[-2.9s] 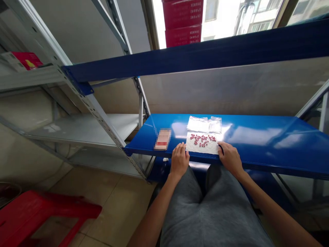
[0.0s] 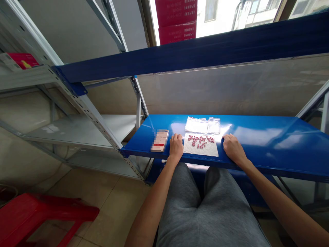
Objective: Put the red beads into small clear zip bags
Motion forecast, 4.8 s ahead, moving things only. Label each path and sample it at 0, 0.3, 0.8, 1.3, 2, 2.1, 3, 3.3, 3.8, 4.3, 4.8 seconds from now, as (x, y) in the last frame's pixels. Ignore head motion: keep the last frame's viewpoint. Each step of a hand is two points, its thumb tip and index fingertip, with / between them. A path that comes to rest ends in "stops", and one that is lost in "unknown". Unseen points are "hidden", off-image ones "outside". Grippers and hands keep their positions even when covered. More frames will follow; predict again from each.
small clear zip bag: (214, 126) (214, 126) (214, 126) (214, 126) (214, 126) (214, 126) (215, 123) (205, 143) (198, 145) (195, 146) (192, 148)
left hand: (177, 140)/(182, 139) (178, 140)/(184, 138) (177, 140)/(183, 138) (179, 139)/(183, 138) (177, 140)/(183, 138) (178, 138)/(183, 135) (212, 120)/(207, 116) (200, 136)/(203, 133) (205, 150)/(195, 134) (200, 148)/(193, 137) (198, 152)/(192, 140)
right hand: (224, 141)/(219, 138) (224, 141)/(221, 141) (224, 140)/(222, 141) (224, 140)/(222, 140) (223, 139)/(222, 138) (223, 135)/(222, 134) (216, 129)/(217, 129) (210, 141)/(210, 132) (201, 145)/(205, 147) (203, 143)/(202, 144) (206, 145)/(205, 146)

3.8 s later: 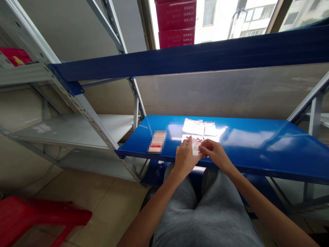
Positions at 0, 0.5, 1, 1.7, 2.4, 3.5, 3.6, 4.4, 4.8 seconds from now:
small clear zip bag: (195, 147) (193, 147) (190, 149) stops
small red beads: hidden hidden (202, 146) (194, 146) hidden hidden hidden hidden hidden
left hand: (202, 152)/(193, 136) (198, 149)/(190, 139) (195, 154)/(190, 142) (199, 155)/(195, 143) (195, 154)/(191, 142) stops
right hand: (199, 147)/(202, 149) (200, 145)/(199, 145) (203, 147)/(203, 148) (196, 146)/(194, 148) (201, 147)/(200, 148) (198, 147)/(198, 149) (195, 147)/(195, 149) (197, 147)/(196, 149) (194, 145)/(192, 148)

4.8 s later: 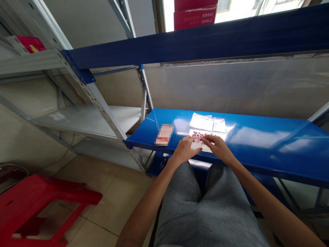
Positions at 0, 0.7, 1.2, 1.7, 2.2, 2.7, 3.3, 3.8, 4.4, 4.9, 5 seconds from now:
small clear zip bag: (197, 145) (202, 153) (205, 152) (207, 150) (208, 150) (206, 152) (200, 153) (199, 155) stops
small red beads: hidden (201, 162) (205, 159) (207, 157) (208, 157) (205, 159) (199, 161) (199, 164) (199, 163) hidden hidden
left hand: (202, 149)/(199, 138) (201, 141)/(201, 143) (202, 142)/(201, 144) (202, 143)/(201, 145) (203, 144)/(202, 146) (204, 146)/(206, 143) (197, 144)/(200, 146) (196, 145)/(200, 147) (200, 146)/(200, 146) (200, 148)/(203, 151) (201, 148)/(203, 150)
right hand: (201, 140)/(200, 143) (208, 144)/(208, 145) (211, 145)/(211, 144) (212, 144)/(213, 148) (212, 144)/(214, 148) (210, 145)/(211, 149) (206, 141)/(205, 142) (205, 143)/(202, 144) (200, 143)/(202, 147) (204, 150)/(204, 153) (204, 151)/(204, 153)

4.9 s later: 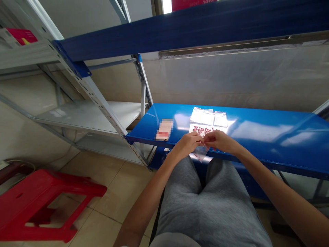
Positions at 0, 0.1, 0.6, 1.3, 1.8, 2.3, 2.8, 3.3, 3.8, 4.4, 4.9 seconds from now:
small clear zip bag: (200, 151) (200, 150) (202, 143) (200, 140) (200, 139) (200, 140) (205, 142) (206, 144) (208, 143) (210, 147) (211, 149)
small red beads: hidden hidden hidden hidden hidden hidden (206, 148) (207, 150) (208, 148) (210, 154) (210, 156)
left hand: (201, 142)/(203, 145) (201, 142)/(204, 144) (212, 148)/(207, 132) (205, 147)/(202, 131) (207, 146)/(203, 132) (208, 146)/(203, 130) (204, 136)/(202, 136) (202, 136)/(201, 130) (207, 138)/(207, 133) (210, 140)/(209, 138) (212, 141)/(208, 137)
right hand: (204, 144)/(204, 147) (205, 145)/(204, 147) (206, 141)/(204, 141) (207, 138)/(205, 137) (203, 135)/(202, 137) (206, 141)/(206, 144) (212, 138)/(214, 139) (213, 137)/(215, 143) (213, 137)/(216, 142) (212, 141)/(215, 145) (212, 142)/(215, 146)

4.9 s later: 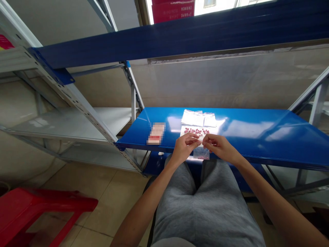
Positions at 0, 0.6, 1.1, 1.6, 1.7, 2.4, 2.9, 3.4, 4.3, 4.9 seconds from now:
small clear zip bag: (202, 150) (203, 150) (219, 146) (225, 139) (225, 138) (226, 140) (223, 141) stops
small clear zip bag: (210, 120) (210, 120) (210, 120) (210, 120) (210, 120) (210, 120) (210, 120) (213, 117) (192, 139) (191, 135)
small red beads: (201, 157) (202, 157) (218, 154) (224, 144) (223, 144) stops
left hand: (202, 143)/(198, 139) (204, 143)/(198, 138) (216, 140)/(211, 135) (220, 134)/(220, 129) (221, 136)/(220, 134) (217, 140)/(218, 140) (209, 125)/(211, 123) (205, 115)/(207, 112) (190, 130)/(193, 127) (196, 137)/(191, 126)
right hand: (202, 143)/(204, 147) (204, 143)/(207, 147) (222, 139)/(225, 148) (227, 132)/(228, 136) (227, 132)/(228, 136) (223, 134)/(224, 132) (214, 121)/(217, 123) (216, 119)/(217, 120) (196, 132)/(198, 134) (192, 131)/(193, 135)

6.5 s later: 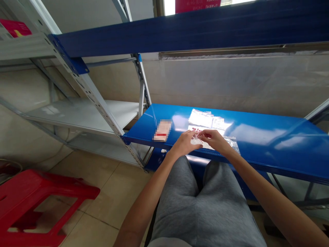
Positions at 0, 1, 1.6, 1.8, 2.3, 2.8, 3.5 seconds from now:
left hand: (202, 146)/(201, 134) (198, 141)/(196, 129) (198, 140)/(196, 128) (198, 141)/(196, 128) (198, 142)/(196, 129) (197, 143)/(196, 131) (200, 144)/(199, 130)
right hand: (198, 136)/(198, 139) (204, 150)/(204, 153) (200, 171)/(196, 172) (200, 171)/(196, 172) (206, 135)/(205, 136) (205, 132)/(202, 133) (197, 134)/(196, 137)

